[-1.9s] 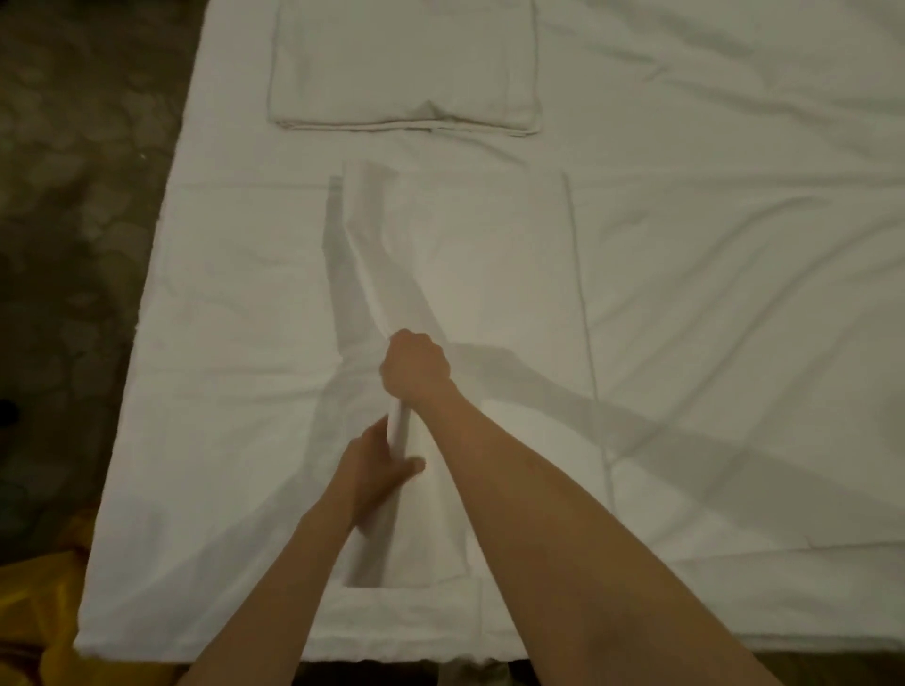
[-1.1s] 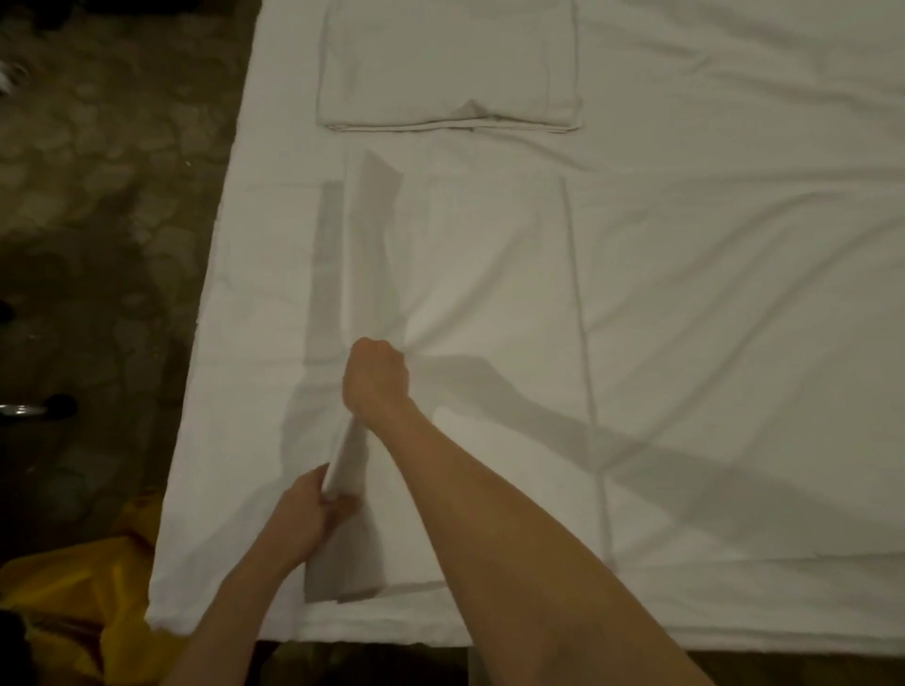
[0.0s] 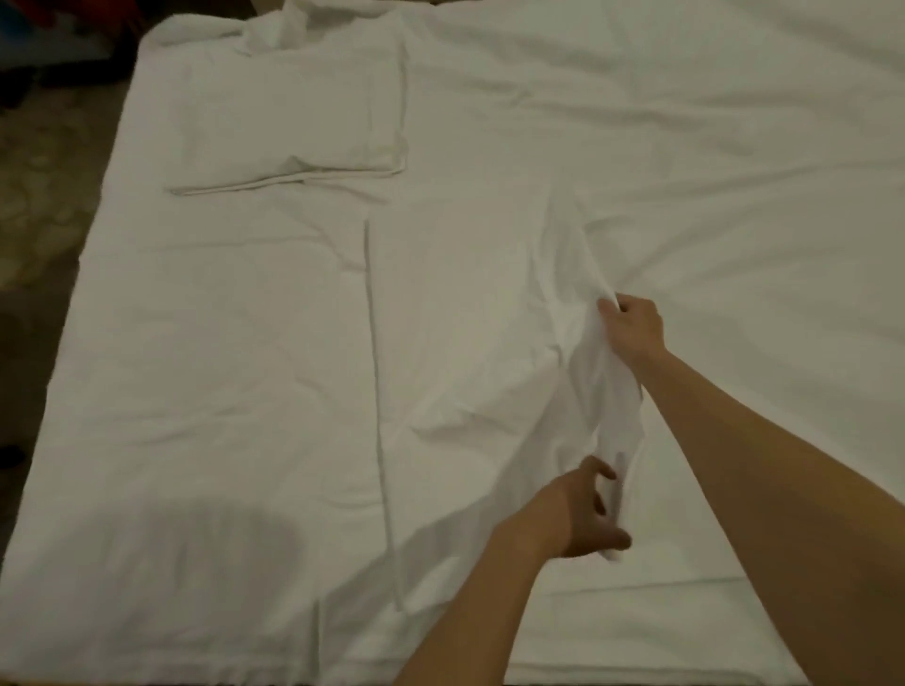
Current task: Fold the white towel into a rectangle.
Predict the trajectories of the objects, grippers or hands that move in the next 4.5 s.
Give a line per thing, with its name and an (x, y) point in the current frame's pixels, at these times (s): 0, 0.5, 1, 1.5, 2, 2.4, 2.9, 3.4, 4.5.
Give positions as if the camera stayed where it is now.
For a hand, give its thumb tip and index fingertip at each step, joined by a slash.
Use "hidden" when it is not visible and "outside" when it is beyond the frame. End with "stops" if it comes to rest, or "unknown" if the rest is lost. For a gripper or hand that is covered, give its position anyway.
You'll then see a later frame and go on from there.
white towel: (559, 382) (551, 391) (562, 410) (566, 427) (572, 414) (565, 404) (543, 385) (536, 372) (586, 386)
left hand: (624, 536)/(611, 474) (430, 580)/(399, 516) (486, 589)/(465, 506) (375, 610)/(384, 533) (382, 607)/(396, 535) (368, 413)/(360, 395) (417, 282)/(404, 286) (415, 258)/(405, 262) (421, 433)/(411, 437)
right hand: (597, 303)/(594, 315) (613, 445)/(647, 442) (625, 468)/(627, 485) (642, 540)/(656, 537) (615, 471)/(635, 478) (598, 328)/(614, 333) (582, 219)/(587, 221) (568, 199)/(569, 211) (637, 469)/(646, 478)

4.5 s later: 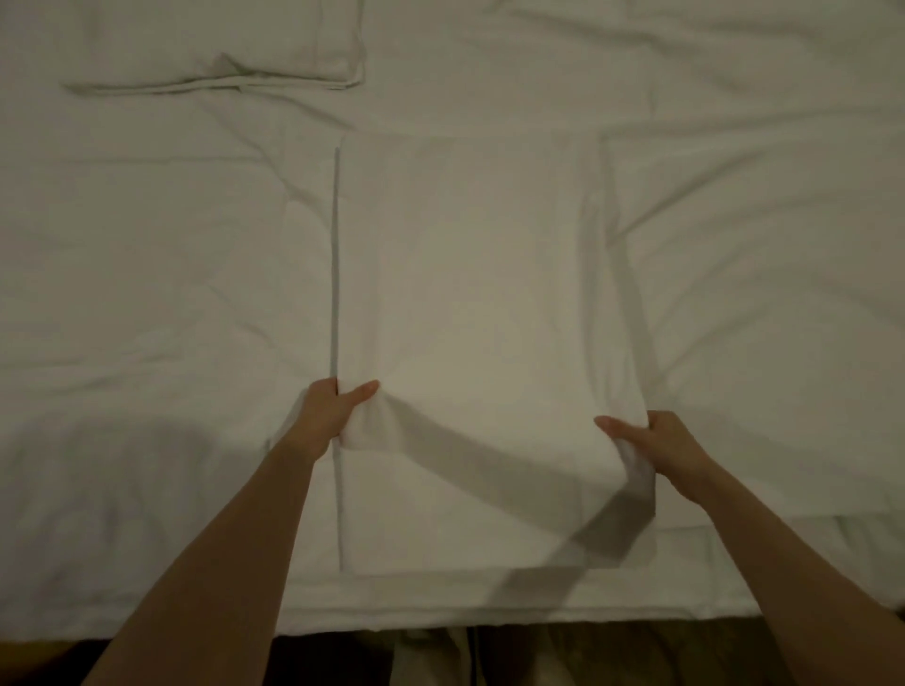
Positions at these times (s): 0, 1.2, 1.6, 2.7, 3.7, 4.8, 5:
white towel: (552, 339) (434, 370) (283, 398) (528, 369) (597, 378) (615, 374) (608, 372)
left hand: (375, 386)/(366, 389) (329, 403)/(332, 388) (123, 464)/(122, 477) (661, 522)/(632, 435) (574, 594)/(537, 492) (453, 574)/(469, 533) (450, 570)/(461, 534)
right hand: (596, 425)/(605, 433) (317, 346)/(328, 343) (118, 392)/(133, 384) (561, 212)/(570, 203) (639, 408)/(646, 415) (664, 481)/(667, 485) (654, 503)/(674, 514)

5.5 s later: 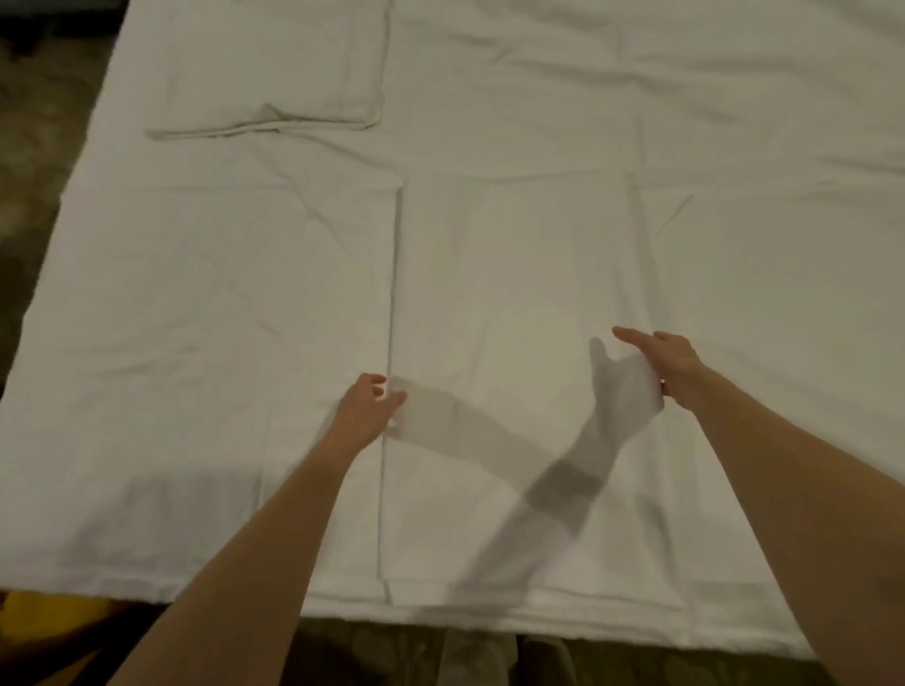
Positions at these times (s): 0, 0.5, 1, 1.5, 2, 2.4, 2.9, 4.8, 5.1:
white towel: (573, 382) (560, 370) (563, 348) (574, 369) (587, 380) (601, 389) (561, 392) (651, 390) (633, 386)
left hand: (402, 391)/(385, 382) (427, 250)/(421, 258) (433, 249)/(433, 254) (439, 341)/(424, 347) (435, 449)/(421, 445) (440, 489)/(415, 480) (409, 406)/(421, 410) unknown
right hand: (610, 326)/(643, 331) (597, 228)/(605, 229) (612, 225)/(615, 231) (617, 353)/(627, 367) (635, 511)/(647, 511) (665, 559)/(681, 558) (412, 384)/(449, 375) (739, 253)/(729, 255) (733, 307)/(737, 313)

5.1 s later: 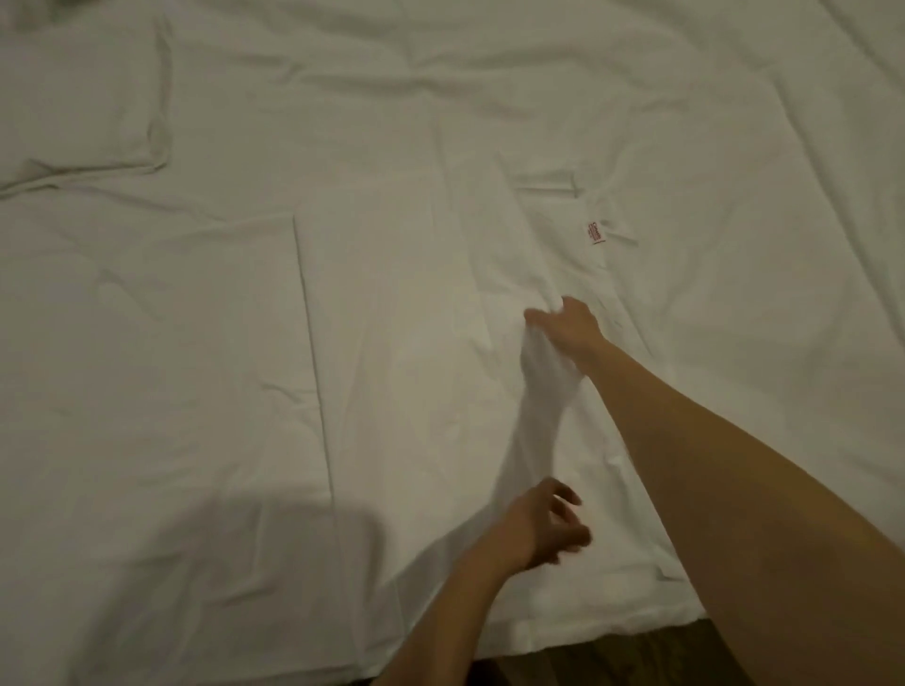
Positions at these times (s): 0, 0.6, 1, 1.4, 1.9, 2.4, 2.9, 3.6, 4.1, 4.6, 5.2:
white towel: (452, 403) (459, 393) (462, 382) (462, 385) (463, 390) (506, 383) (496, 388) (504, 396) (492, 369) (497, 397) (459, 448)
left hand: (583, 533)/(577, 505) (372, 461)/(356, 464) (382, 499)/(371, 501) (373, 462)/(361, 476) (356, 402)/(349, 410) (399, 403)/(393, 417) (396, 416)/(386, 422) (391, 423)/(384, 430) (403, 463)/(388, 471) (403, 549)/(391, 550) (366, 396)/(371, 395)
right hand: (525, 310)/(541, 311) (561, 368)/(568, 384) (584, 533)/(614, 518) (594, 551)/(617, 533) (575, 359)/(594, 370) (627, 397)/(644, 409) (615, 390)/(623, 395) (595, 342)/(608, 313) (365, 331)/(370, 324) (613, 392)/(643, 381) (431, 396)/(452, 370)

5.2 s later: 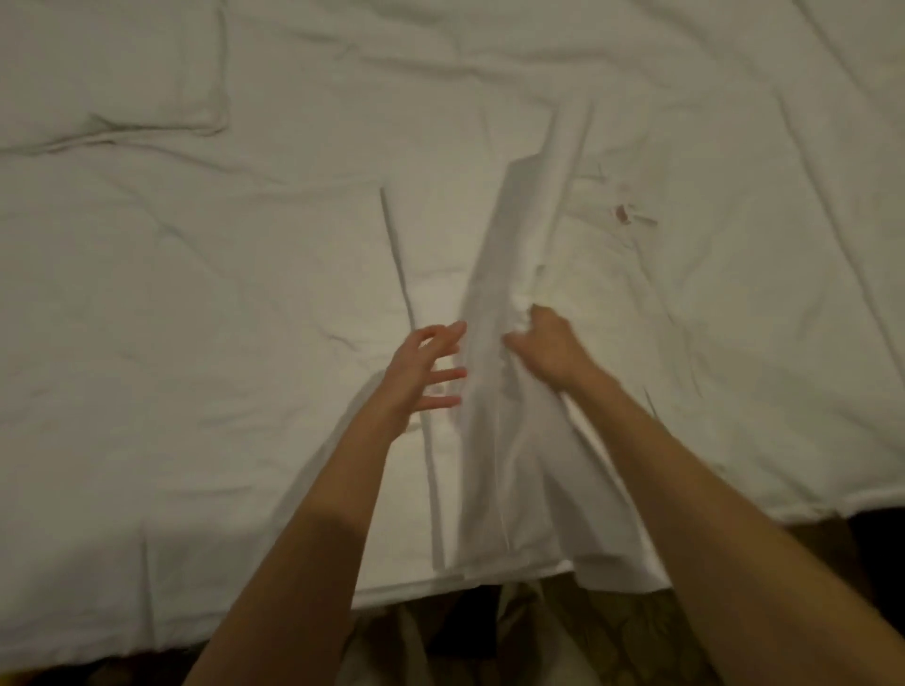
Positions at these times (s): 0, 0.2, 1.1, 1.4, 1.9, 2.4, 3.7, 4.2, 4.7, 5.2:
white towel: (523, 382) (428, 340) (354, 387) (326, 396) (510, 353) (514, 362) (526, 353) (517, 346) stops
left hand: (462, 325)/(455, 331) (351, 305)/(341, 303) (145, 478)/(139, 468) (178, 413)/(176, 373) (654, 354)/(631, 261) (685, 376)/(664, 324) (475, 488)/(457, 484) (457, 327)/(402, 297) (482, 274)/(461, 247) (472, 227)/(444, 203)
right hand: (503, 335)/(515, 317) (331, 357)/(338, 312) (374, 396)/(389, 366) (339, 360)/(371, 332) (585, 233)/(588, 215) (640, 300)/(633, 305) (699, 499)/(712, 494) (582, 317)/(589, 279) (537, 238)/(537, 206) (539, 185)/(538, 157)

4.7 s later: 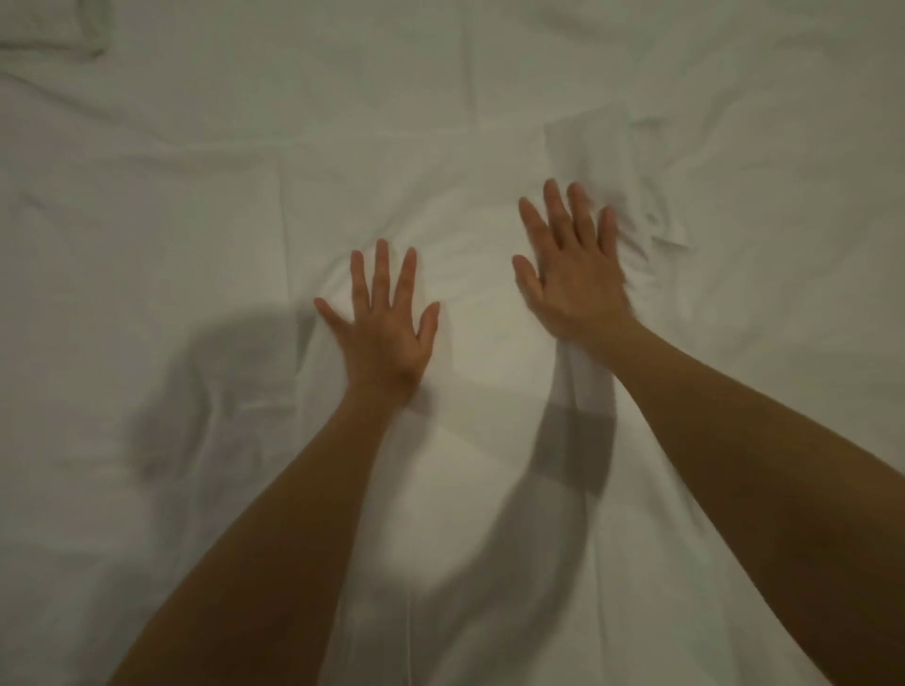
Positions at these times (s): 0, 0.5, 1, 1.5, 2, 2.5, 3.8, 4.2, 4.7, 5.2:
white towel: (474, 396) (474, 396) (474, 396) (474, 396) (474, 396) (481, 402) hidden (353, 77) (406, 351) (408, 348)
left hand: (429, 306)/(409, 260) (423, 233)/(390, 190) (462, 539)/(458, 449) outside/(436, 668) (321, 425)/(290, 401) (350, 374)/(332, 383) unknown
right hand: (519, 258)/(530, 205) (537, 171)/(547, 123) (514, 520)/(485, 454) outside (545, 455)/(557, 401) (625, 355)/(704, 346) unknown

